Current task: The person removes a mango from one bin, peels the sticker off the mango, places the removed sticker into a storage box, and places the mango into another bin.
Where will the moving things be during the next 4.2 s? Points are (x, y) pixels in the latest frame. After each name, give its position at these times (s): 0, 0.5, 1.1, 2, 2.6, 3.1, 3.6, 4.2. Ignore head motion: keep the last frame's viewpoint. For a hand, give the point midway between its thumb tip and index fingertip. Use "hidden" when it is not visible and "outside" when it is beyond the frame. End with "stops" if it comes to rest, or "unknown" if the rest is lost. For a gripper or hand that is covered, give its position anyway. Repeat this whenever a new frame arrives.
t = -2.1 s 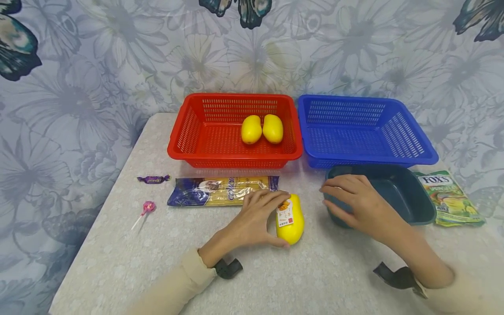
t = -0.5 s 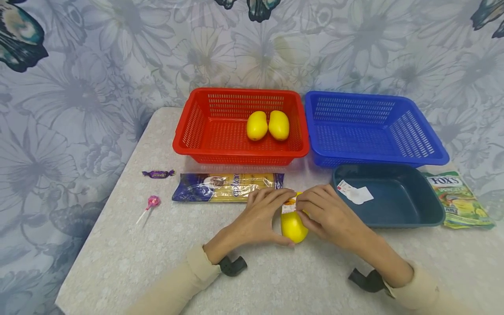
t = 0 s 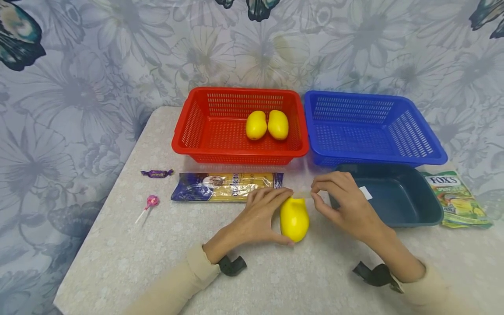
white printed fruit sticker: (303, 194) (333, 184) (358, 186) (368, 202) (364, 204) (361, 207) stops
right hand: (307, 194) (337, 185) (363, 186) (370, 197) (369, 200) (367, 192) (352, 183) (336, 173)

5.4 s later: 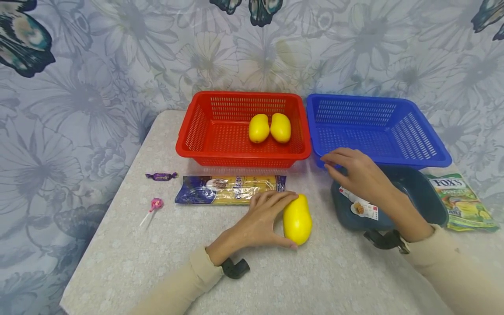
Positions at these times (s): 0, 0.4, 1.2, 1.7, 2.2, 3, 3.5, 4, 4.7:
yellow mango: (297, 220) (297, 220) (297, 220) (297, 221) (296, 216) (268, 167) (250, 138) (243, 112) (242, 108)
left hand: (292, 220) (291, 220) (291, 221) (292, 221) (289, 216) (261, 169) (243, 139) (237, 112) (238, 106)
right hand: (317, 166) (308, 163) (296, 159) stops

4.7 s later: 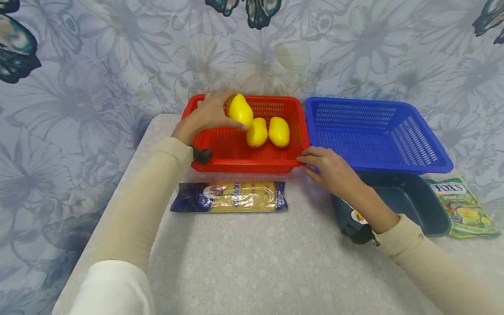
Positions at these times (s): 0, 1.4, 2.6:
yellow mango: (239, 112) (238, 133) (237, 134)
left hand: (235, 110) (237, 127) (212, 129)

